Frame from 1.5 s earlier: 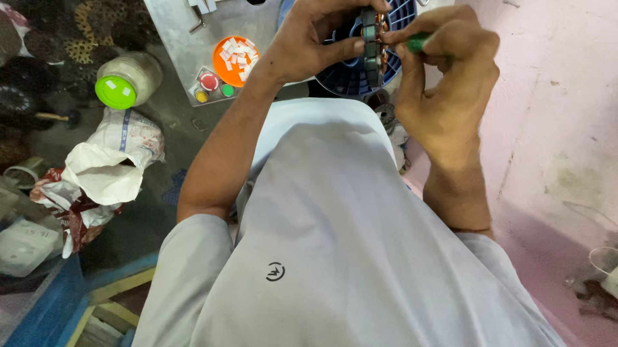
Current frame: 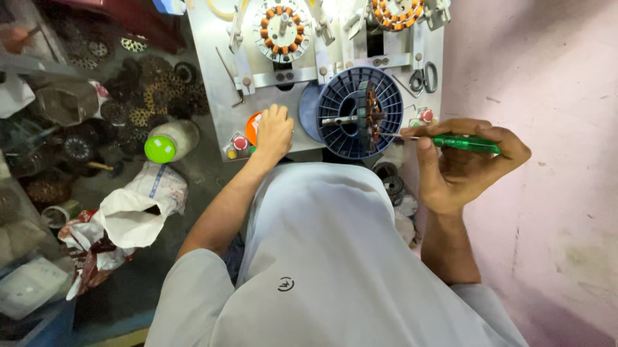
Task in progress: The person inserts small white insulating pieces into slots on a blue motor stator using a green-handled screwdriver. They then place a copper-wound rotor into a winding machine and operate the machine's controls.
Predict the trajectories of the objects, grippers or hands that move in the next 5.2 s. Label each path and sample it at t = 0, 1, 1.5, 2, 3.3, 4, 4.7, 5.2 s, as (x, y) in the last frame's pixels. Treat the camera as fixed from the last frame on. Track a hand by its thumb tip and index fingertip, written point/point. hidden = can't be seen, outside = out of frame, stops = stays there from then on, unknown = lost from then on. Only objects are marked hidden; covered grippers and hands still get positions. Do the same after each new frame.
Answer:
green-handled screwdriver: (446, 142) (417, 155) (406, 151) (392, 163) (409, 150) (403, 145) (396, 135) (410, 108)
small white insulating piece: hidden hidden hidden (289, 124) (383, 128) (378, 125) hidden hidden
left hand: (287, 132)/(288, 129) (267, 130)/(265, 122) (270, 128)/(268, 123) (286, 116)/(281, 116) (350, 131)/(359, 95) (368, 134)/(373, 107) (367, 130)/(373, 108) (369, 132)/(377, 103)
right hand: (424, 132)/(480, 132) (400, 147)/(400, 134) (388, 145)/(384, 130) (372, 146)/(363, 141) (386, 134)/(394, 129) (381, 128)/(386, 125) (382, 130)/(380, 125) (378, 121)/(384, 113)

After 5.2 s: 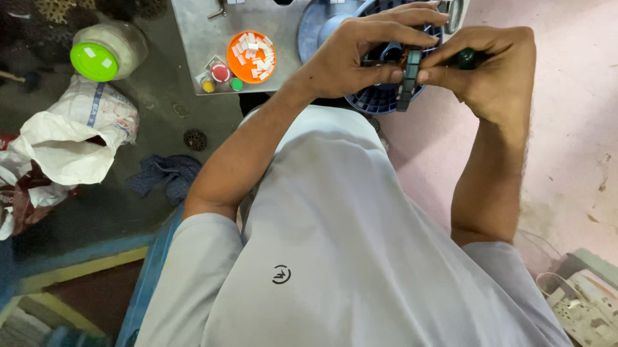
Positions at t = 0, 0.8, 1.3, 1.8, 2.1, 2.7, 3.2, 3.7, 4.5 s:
green-handled screwdriver: (465, 59) (499, 65) (464, 117) (477, 79) (488, 61) (513, 48) (465, 83) (518, 96) (508, 115)
copper-wound stator with shaft: (409, 73) (407, 65) (408, 67) (406, 61) (408, 67) (405, 64) (411, 64) (413, 52) (413, 52)
left hand: (406, 84)/(427, 45) (406, 116)/(433, 24) (398, 76)/(426, 23) (400, 71)/(419, 35) (405, 71)/(423, 38) (401, 68)/(423, 37) (407, 64)/(433, 31) (248, 50)/(245, 40) (262, 38)/(260, 33)
right hand: (418, 70)/(429, 60) (521, 61)/(541, 49) (443, 101)/(500, 128) (448, 72)/(523, 69) (451, 55)/(533, 47) (462, 47)/(567, 23) (441, 70)/(498, 73) (501, 85)/(566, 89) (497, 100)/(541, 81)

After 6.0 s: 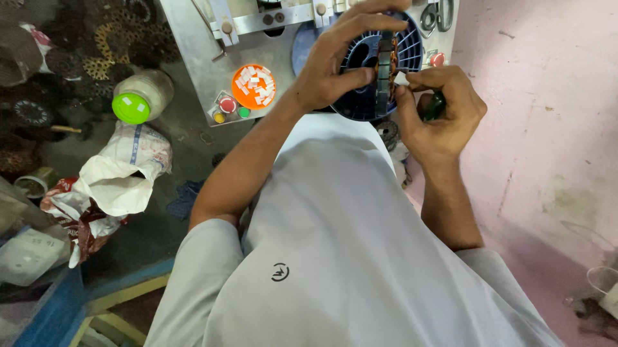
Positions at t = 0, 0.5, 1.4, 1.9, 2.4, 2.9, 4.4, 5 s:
green-handled screwdriver: (436, 104) (427, 115) (442, 69) (433, 75) (459, 90) (431, 122) (457, 33) (529, 81)
copper-wound stator with shaft: (386, 69) (387, 80) (391, 79) (394, 70) (386, 77) (381, 76) (385, 74) (387, 51)
left hand: (372, 78)/(398, 30) (376, 89)/(394, 60) (381, 90)/(402, 48) (381, 78)/(407, 34) (393, 120)/(401, 51) (378, 85)/(389, 54) (386, 77)/(396, 51) (262, 67)/(255, 63)
right hand: (404, 85)/(413, 81) (399, 85)/(408, 82) (396, 78)/(404, 67) (410, 71)/(425, 50) (440, 81)/(501, 74) (413, 108)/(462, 129) (433, 52)/(487, 7) (478, 76)/(541, 64)

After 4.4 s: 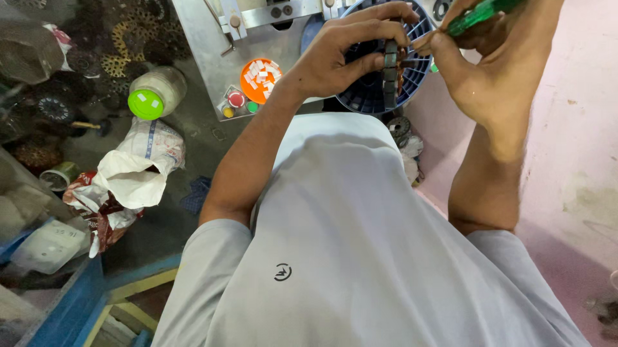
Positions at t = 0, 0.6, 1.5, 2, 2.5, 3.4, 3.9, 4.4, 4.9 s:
green-handled screwdriver: (465, 21) (544, 71) (565, 44) (569, 39) (535, 61) (480, 97) (445, 109) (441, 104) (435, 100)
copper-wound stator with shaft: (392, 67) (394, 44) (394, 44) (394, 44) (394, 44) (381, 67) (381, 66) (386, 67) (394, 65)
small white insulating piece: hidden hidden hidden (516, 38) (489, 50) (446, 69) (410, 80) (406, 77) (405, 70)
left hand: (391, 70)/(402, 43) (268, 63)/(261, 59) (276, 54)/(272, 50) (500, 49)/(515, 29) (481, 37)/(496, 24) (384, 77)/(414, 23) (385, 79)/(413, 30) (384, 74)/(404, 35) (388, 82)/(397, 47)
right hand: (440, 42)/outside (489, 67)/(558, 52) (561, 31)/(560, 11) (517, 40)/(541, 18) (490, 37)/(507, 22) (444, 76)/(463, 64) (411, 87)/(424, 77) (407, 86)/(418, 76) (408, 75)/(418, 69)

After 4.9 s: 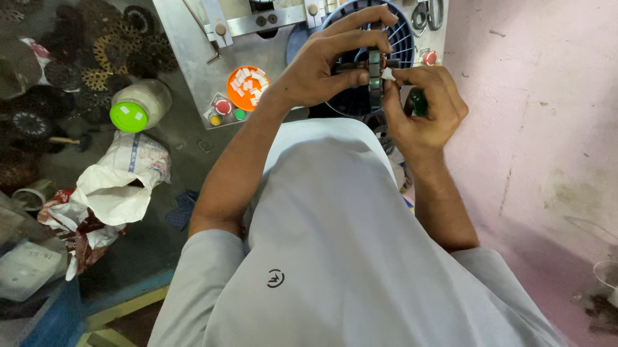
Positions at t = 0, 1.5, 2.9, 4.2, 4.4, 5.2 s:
green-handled screwdriver: (417, 102) (406, 91) (470, 30) (412, 70) (450, 59) (499, 59)
copper-wound stator with shaft: (377, 71) (379, 73) (383, 59) (372, 69) (371, 66) (375, 57)
left hand: (373, 86)/(380, 53) (372, 79)/(385, 50) (381, 102)/(393, 8) (364, 76)/(377, 42) (363, 67)/(378, 39) (302, 65)/(295, 54)
right hand: (391, 79)/(400, 73) (390, 81)/(390, 78) (448, 40)/outside (393, 71)/(426, 59) (416, 52)/(480, 35) (453, 49)/(507, 36)

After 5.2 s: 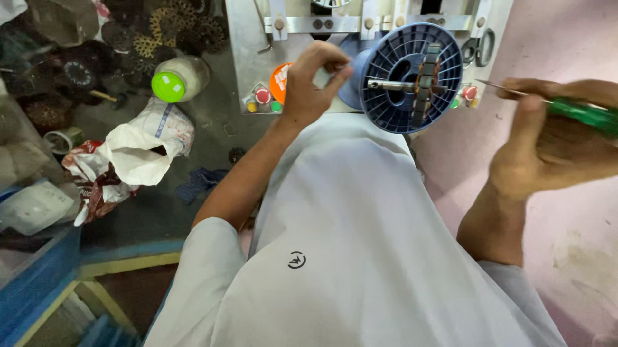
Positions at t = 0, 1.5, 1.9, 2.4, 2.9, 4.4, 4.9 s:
green-handled screwdriver: (560, 106) (439, 148) (428, 148) (461, 121) (459, 114) (483, 91) (505, 110)
small white insulating piece: hidden (399, 123) (403, 131) (434, 93) (433, 85) hidden hidden
left hand: (350, 72)/(345, 61) (392, 124)/(392, 114) (399, 129)/(398, 125) (402, 90)/(427, 35) (418, 95)/(434, 61) (412, 93)/(453, 43) (432, 133)/(453, 52)
right hand: (512, 86)/(574, 84) (407, 126)/(416, 118) (412, 129)/(417, 121) (435, 100)/(447, 95) (436, 87)/(446, 84) (452, 90)/(480, 51) (479, 100)/(568, 111)

